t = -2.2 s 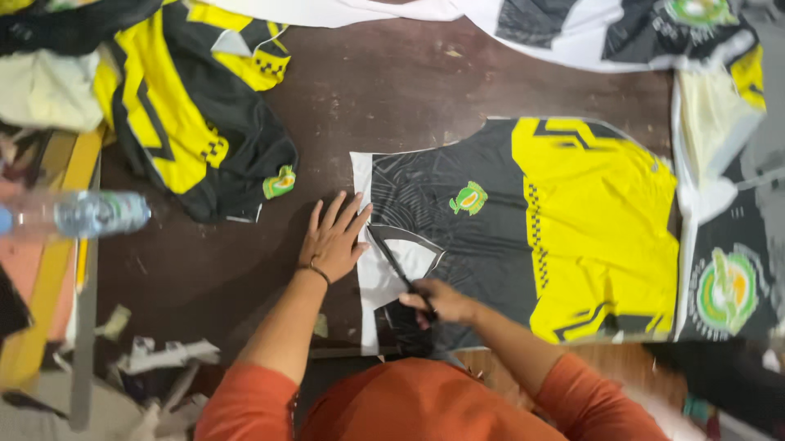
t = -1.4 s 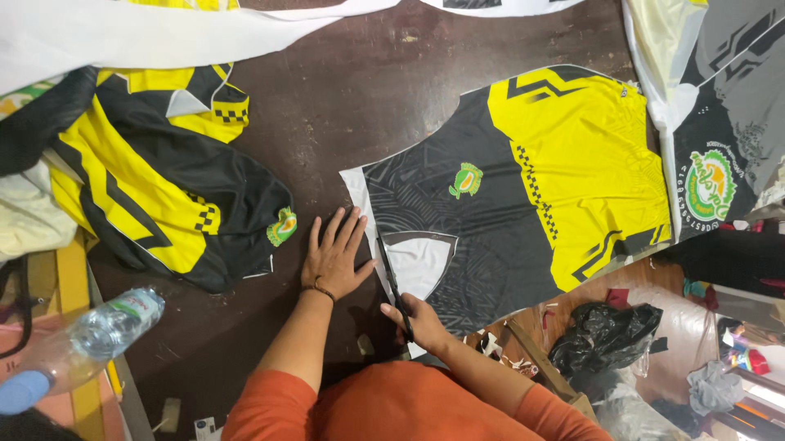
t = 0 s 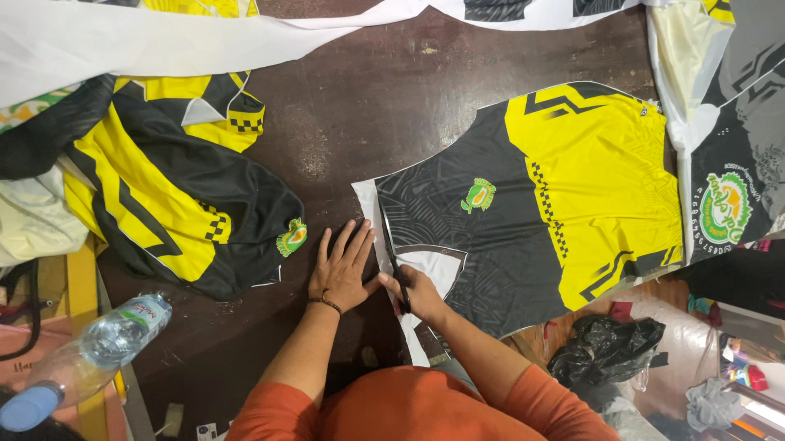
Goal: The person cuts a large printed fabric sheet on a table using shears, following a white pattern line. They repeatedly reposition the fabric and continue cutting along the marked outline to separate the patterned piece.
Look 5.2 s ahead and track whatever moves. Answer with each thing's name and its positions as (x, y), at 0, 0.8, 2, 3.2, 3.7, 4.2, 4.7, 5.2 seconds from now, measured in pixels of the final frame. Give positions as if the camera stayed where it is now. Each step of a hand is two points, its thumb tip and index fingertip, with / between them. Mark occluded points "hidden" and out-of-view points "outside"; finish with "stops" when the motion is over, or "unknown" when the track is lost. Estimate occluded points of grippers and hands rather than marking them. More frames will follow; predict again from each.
black shears: (396, 267) (464, 234) (545, 337) (665, 212) (608, 207) (530, 201) (436, 81) (461, 171)
white neckline fabric scrap: (420, 272) (394, 287) hidden hidden hidden hidden hidden hidden
long white fabric strip: (172, 44) (172, 44) (172, 44) (172, 44) (172, 44) (216, 82) (193, 90) (288, 197)
left hand: (380, 279)/(373, 230) (362, 309)/(367, 287) (339, 237)/(335, 250) (554, 149)/(551, 148) (428, 104)/(425, 97) (359, 88)/(348, 84) (351, 147)/(351, 141) (396, 311)/(389, 301)
right hand: (375, 274)/(390, 289) (451, 253)/(470, 248) (528, 348)/(539, 358) (661, 230)/(664, 234) unknown

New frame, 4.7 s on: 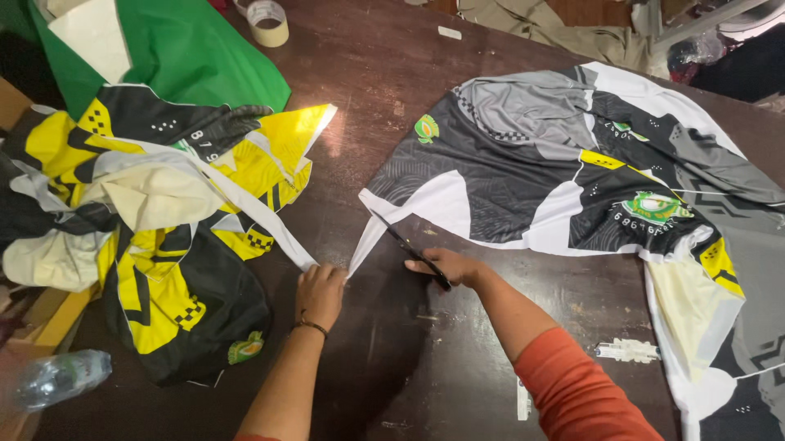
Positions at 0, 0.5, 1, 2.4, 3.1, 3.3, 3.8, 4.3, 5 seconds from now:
black shears: (420, 257) (432, 338) (600, 403) (565, 411) outside outside outside outside outside
long white fabric strip: (245, 203) (273, 309) hidden hidden hidden hidden hidden hidden hidden
large printed fabric sheet: (662, 208) (662, 208) (662, 208) (575, 234) (533, 228) (547, 244) (553, 265) (523, 292) (534, 294)
left hand: (342, 282)/(344, 277) outside (355, 418)/(350, 406) (333, 203)/(310, 198) (341, 323)/(334, 327) (351, 334)/(356, 331) (364, 346)/(361, 347) unknown
right hand: (404, 263)/(424, 272) (431, 367)/(437, 349) (588, 427)/(603, 421) (561, 421)/(571, 421) outside outside outside outside outside

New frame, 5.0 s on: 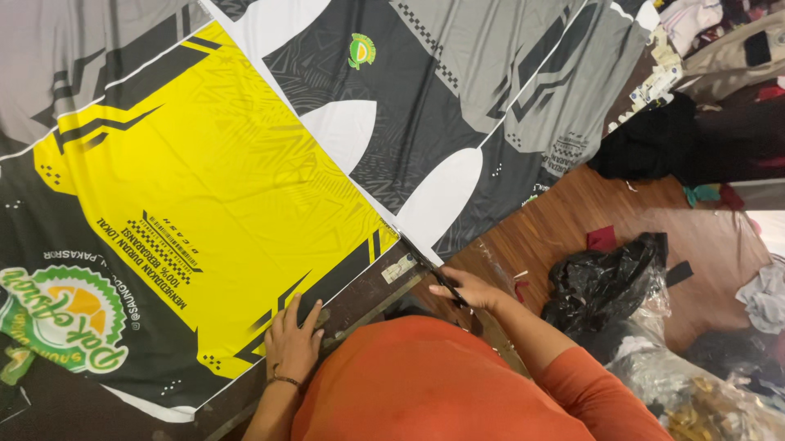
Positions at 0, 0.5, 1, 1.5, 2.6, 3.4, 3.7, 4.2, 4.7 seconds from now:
black shears: (437, 273) (429, 267) (418, 257) (409, 244) (385, 218) (369, 198) (362, 191) (353, 178) (340, 164)
left hand: (319, 332)/(319, 304) (317, 333)/(318, 304) (314, 334)/(318, 303) (313, 331)/(318, 302) (305, 331)/(319, 302) (308, 326)/(319, 303) (293, 259)/(287, 237) (285, 190)/(256, 164) (285, 190)/(256, 163)
right hand: (432, 288)/(440, 271) (424, 286)/(443, 287) (412, 273)/(424, 276) (398, 258)/(413, 260) (373, 232)/(392, 230) (353, 207)/(369, 216) (347, 201)/(364, 208) (341, 190)/(364, 198) (321, 174)/(345, 184)

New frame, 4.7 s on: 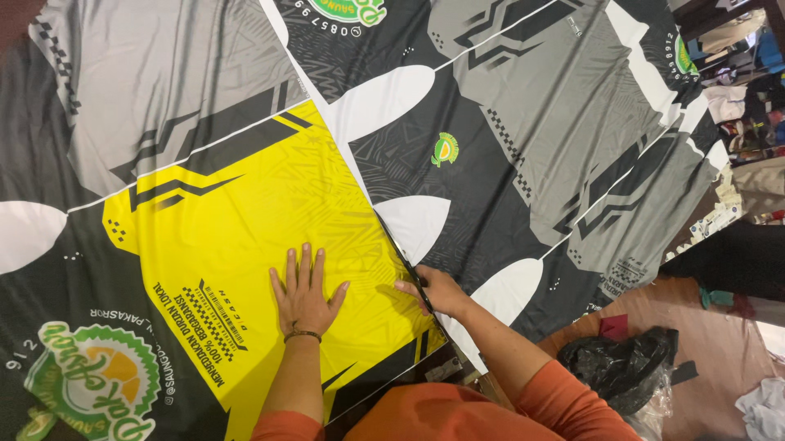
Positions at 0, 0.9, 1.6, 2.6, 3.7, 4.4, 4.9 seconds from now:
black shears: (411, 272) (393, 244) (383, 226) (404, 229) (575, 283) (444, 378) (520, 343)
large printed fabric sheet: (353, 172) (353, 172) (353, 172) (353, 172) (441, 205) (441, 222) (425, 210)
left hand: (347, 283)/(322, 250) (346, 282)/(321, 250) (345, 282)/(321, 250) (346, 281)/(322, 247) outside (296, 427)/(265, 413) (308, 429)/(253, 423)
right hand: (392, 283)/(411, 290) (375, 253)/(396, 264) (363, 234)/(384, 245) (389, 240)/(411, 244) (564, 301)/(583, 297) (463, 392)/(460, 373) (513, 353)/(523, 358)

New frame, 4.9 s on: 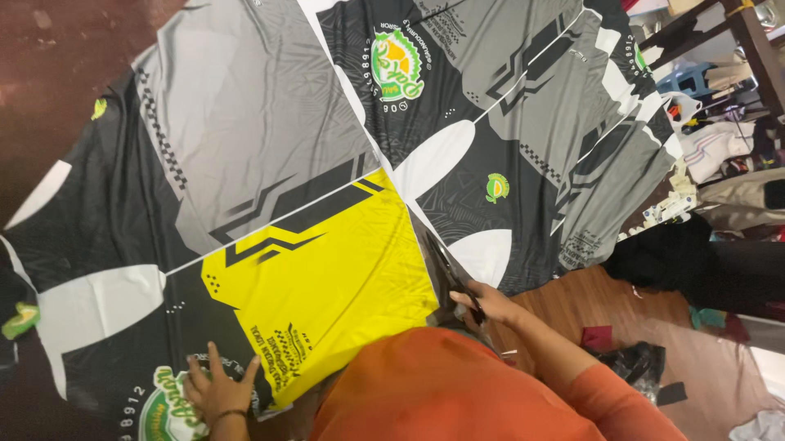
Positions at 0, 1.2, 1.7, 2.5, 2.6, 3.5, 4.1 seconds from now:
black shears: (459, 289) (431, 234) (433, 229) (425, 224) (425, 225) (420, 208) (439, 149)
left hand: (259, 358)/(211, 349) (278, 369)/(226, 371) (316, 315)/(283, 290) (325, 318)/(283, 290) (325, 319)/(282, 290) (357, 274)/(342, 246) (415, 255)/(408, 224)
right hand: (449, 295)/(462, 305) (424, 242)/(437, 233) (421, 235)/(432, 229) (414, 230)/(423, 235) (414, 232)/(426, 237) (411, 218)/(425, 227) (450, 162)/(454, 150)

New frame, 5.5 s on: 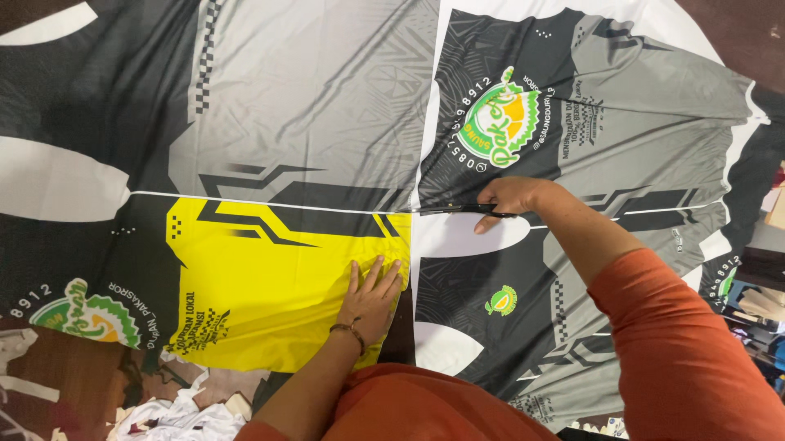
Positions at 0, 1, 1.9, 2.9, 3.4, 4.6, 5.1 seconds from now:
black shears: (472, 209) (446, 220) (421, 220) (377, 217) (353, 215) (312, 212) (294, 214)
left hand: (389, 301)/(401, 279) (392, 313)/(401, 283) (391, 315)/(401, 282) (388, 306)/(399, 283) (389, 300)/(398, 283) (288, 262)/(273, 234) (286, 262)/(272, 232)
right hand: (478, 230)/(492, 214) (448, 245)/(468, 230) (422, 244)/(441, 231) (377, 242)/(399, 230) (357, 241)/(381, 227) (314, 236)/(340, 224) (288, 237)/(317, 226)

